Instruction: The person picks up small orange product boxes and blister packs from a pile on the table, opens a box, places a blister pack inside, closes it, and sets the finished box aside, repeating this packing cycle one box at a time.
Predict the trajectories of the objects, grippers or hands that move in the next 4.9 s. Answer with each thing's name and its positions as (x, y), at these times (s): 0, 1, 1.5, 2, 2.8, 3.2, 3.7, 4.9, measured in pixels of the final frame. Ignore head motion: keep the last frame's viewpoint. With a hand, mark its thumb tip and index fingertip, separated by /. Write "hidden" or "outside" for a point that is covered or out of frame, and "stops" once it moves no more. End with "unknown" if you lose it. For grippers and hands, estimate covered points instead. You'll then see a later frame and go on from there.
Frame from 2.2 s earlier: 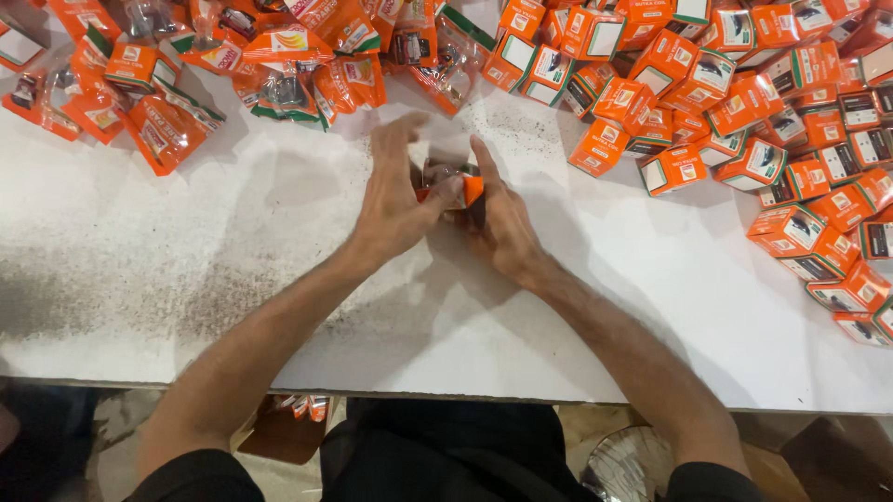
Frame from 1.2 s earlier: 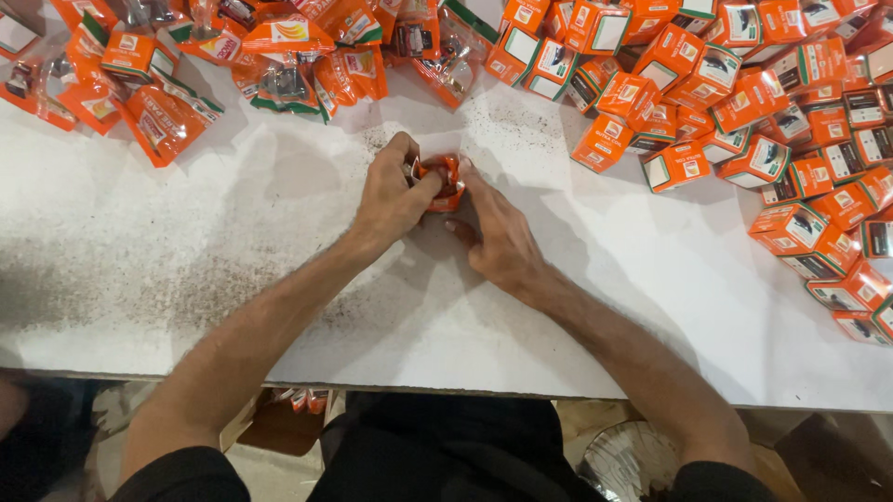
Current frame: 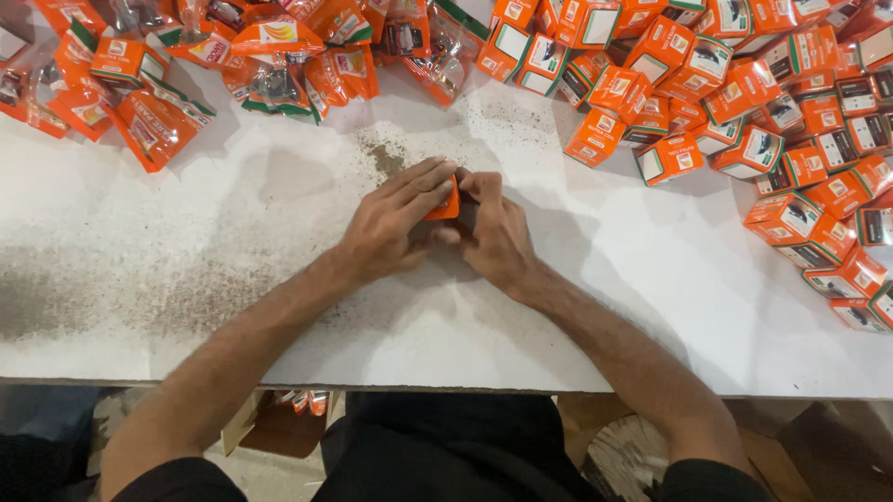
small orange box: (444, 198) (540, 64) (522, 110) stops
orange blister pack: (342, 75) (342, 75) (342, 75) (342, 75) (392, 114) (439, 180) (438, 178) hidden
left hand: (444, 227)/(447, 185) (383, 136)/(385, 97) unknown
right hand: (445, 229)/(468, 183) (494, 140)/(555, 73) (450, 195)/(461, 135) (430, 211)/(452, 130) (448, 211)/(457, 161) (455, 214)/(450, 168) (452, 208)/(450, 164) (449, 217)/(460, 175)

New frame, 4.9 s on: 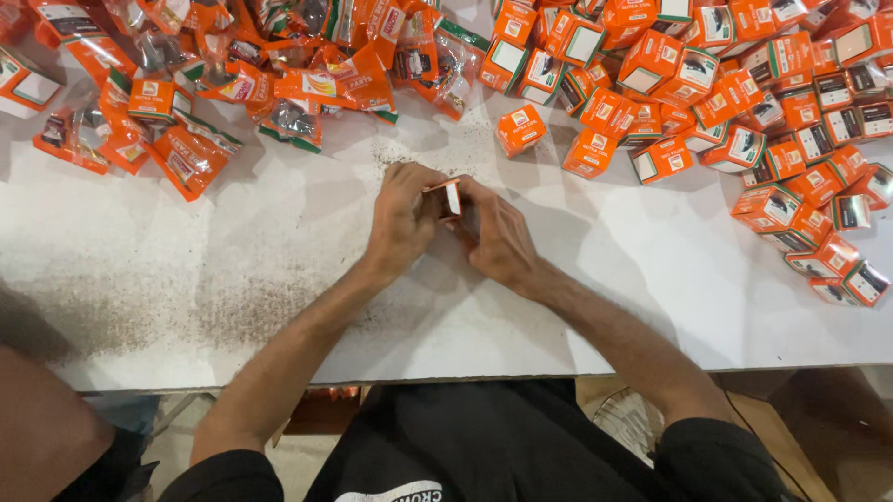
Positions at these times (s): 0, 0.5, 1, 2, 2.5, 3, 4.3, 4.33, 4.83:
small orange box: (519, 130) (519, 130) (519, 130) (633, 60) (627, 52) stops
small orange box: (446, 201) (446, 202) (445, 209) (594, 67) (586, 62) stops
small orange box: hidden hidden hidden hidden hidden hidden (447, 172) (444, 171) (428, 166)
orange blister pack: (366, 81) (366, 81) (366, 81) (366, 81) (366, 81) (366, 81) (433, 167) (430, 166) (424, 169)
left hand: (429, 197)/(436, 182) (436, 218)/(436, 205) (439, 239)/(434, 218) (598, 114)/outside unknown
right hand: (453, 226)/(463, 188) (452, 227)/(463, 176) (448, 226)/(445, 172) (594, 112)/(701, 55) (552, 160)/(616, 107) (482, 148)/(526, 85) (436, 200)/(444, 157) (438, 199)/(446, 155) (446, 193)/(439, 161)

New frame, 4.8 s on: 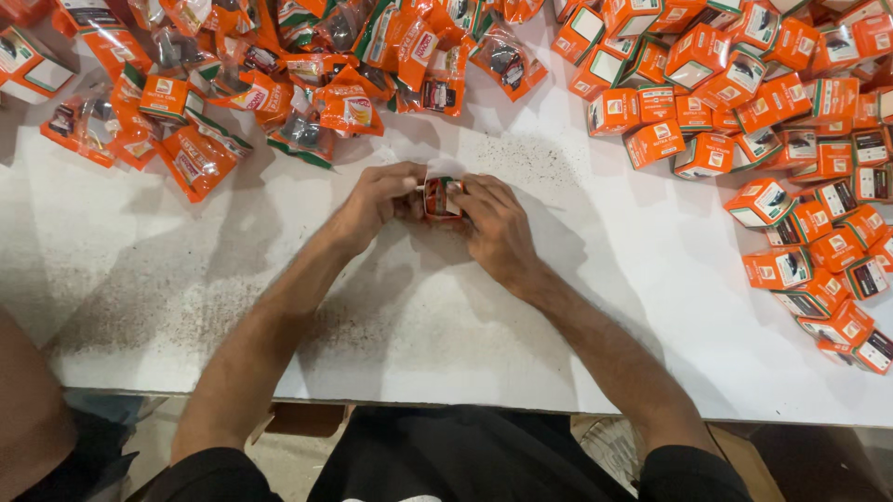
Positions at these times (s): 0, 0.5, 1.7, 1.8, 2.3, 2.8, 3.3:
small orange box: (442, 195) (447, 203) (560, 116) stops
small orange box: hidden hidden outside (458, 157) (458, 193) (463, 204) (446, 187)
orange blister pack: (347, 107) (347, 107) (347, 107) (347, 107) (341, 115) (451, 202) (445, 186)
left hand: (423, 189)/(432, 184) (441, 221)/(445, 193) outside (472, 124)/(442, 141) (363, 147)/(357, 126) (440, 213)/(458, 189) (451, 185)/(439, 160)
right hand: (458, 222)/(454, 190) (458, 225)/(473, 184) (464, 187)/(508, 139) (449, 200)/(486, 155) (444, 217)/(461, 173) (457, 221)/(459, 180) (452, 221)/(466, 172)

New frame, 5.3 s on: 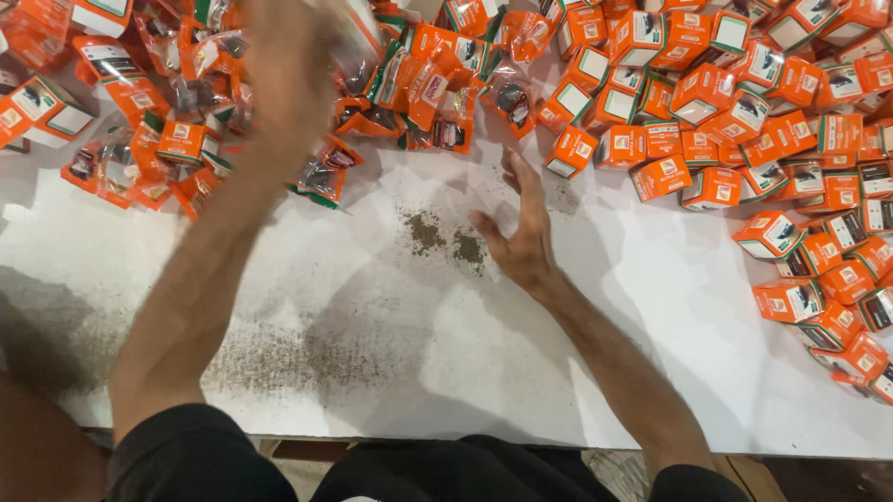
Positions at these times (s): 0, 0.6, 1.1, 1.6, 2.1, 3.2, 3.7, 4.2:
small orange box: (353, 38) (482, 205) (468, 222) (459, 207) (455, 209) (463, 217) (570, 107) hidden
orange blister pack: (449, 125) (446, 119) (462, 219) (456, 200) (452, 205) hidden hidden hidden
left hand: (394, 114)/(403, 90) (435, 126)/(456, 87) (451, 240)/(461, 210) (457, 209)/(445, 178) (436, 207)/(435, 204) (448, 239)/(464, 220) (410, 141)/(409, 109) (486, 76)/(474, 37)
right hand: (469, 219)/(519, 157) (474, 227)/(496, 183) (471, 236)/(474, 190) (465, 236)/(478, 185) (463, 242)/(462, 197) (458, 237)/(476, 204) (505, 178)/(575, 126) (464, 218)/(515, 165)

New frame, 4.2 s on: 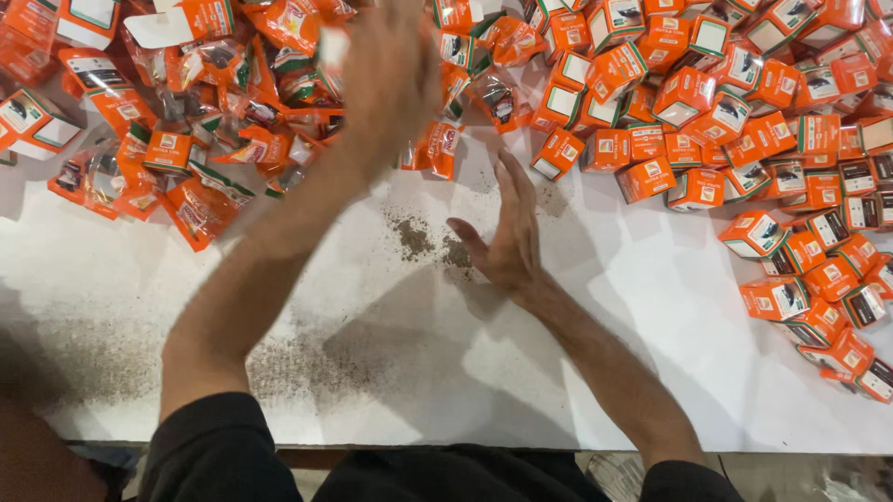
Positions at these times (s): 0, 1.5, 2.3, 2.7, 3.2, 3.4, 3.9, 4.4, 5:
small orange box: (342, 53) (493, 180) (458, 237) (441, 240) (426, 232) (428, 237) (432, 243) (439, 238) (527, 98)
small orange box: hidden (275, 72) (275, 72) (275, 72) (275, 72) (275, 72) (275, 72) (275, 72) (413, 155)
orange blister pack: (434, 146) (449, 130) (444, 231) (428, 239) (420, 235) (425, 240) hidden hidden hidden
left hand: (470, 81)/(457, 43) (452, 141)/(457, 107) (429, 251)/(444, 224) (428, 242)/(428, 226) (426, 239)/(434, 216) (409, 233)/(429, 217) (425, 267)/(430, 234) (423, 260)/(431, 248) (322, 110)/(293, 59)
right hand: (454, 222)/(502, 169) (527, 180)/(499, 168) (447, 267)/(439, 219) (441, 264)/(444, 218) (442, 267)/(434, 230) (440, 263)/(436, 237) (445, 259)/(456, 228) (447, 256)/(456, 223) (484, 189)/(546, 130)

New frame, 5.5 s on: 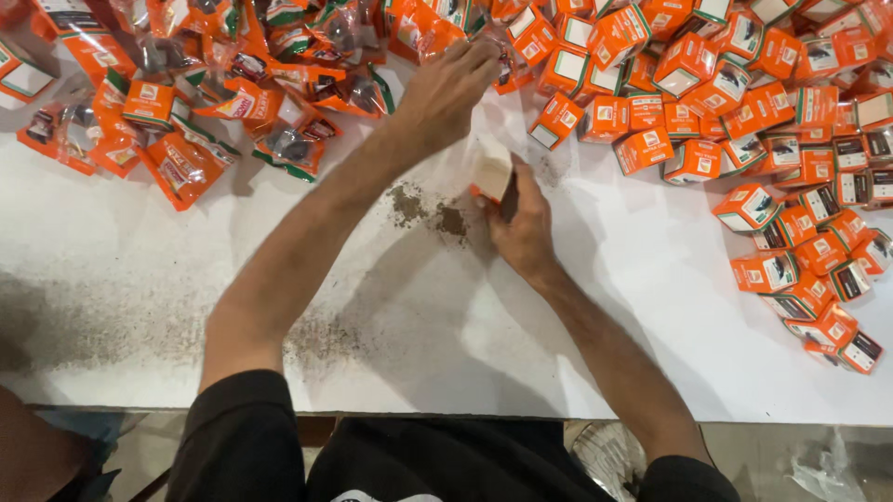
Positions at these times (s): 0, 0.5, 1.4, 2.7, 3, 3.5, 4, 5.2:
small orange box: (494, 177) (475, 190) (453, 196) (441, 186) (442, 184) hidden hidden hidden
small orange box: hidden hidden hidden (262, 39) (262, 39) (288, 21) (435, 182) (445, 204)
orange blister pack: (502, 61) (422, 113) (436, 188) hidden hidden hidden hidden hidden
orange blister pack: (293, 144) (293, 144) (293, 144) (293, 144) (293, 144) (293, 144) (287, 109) (427, 192)
left hand: (474, 101)/(506, 71) (417, 129)/(428, 96) (436, 178)/(432, 163) (436, 192)/(431, 176) (435, 211)/(441, 189) (294, 61)/(280, 9) (324, 132)/(301, 92) (424, 183)/(407, 154)
right hand: (479, 196)/(503, 153) (459, 217)/(476, 176) (439, 216)/(447, 172) (440, 199)/(461, 164) (446, 207)/(444, 192) (431, 177)/(456, 124) (426, 190)/(447, 142) (427, 226)/(433, 176)

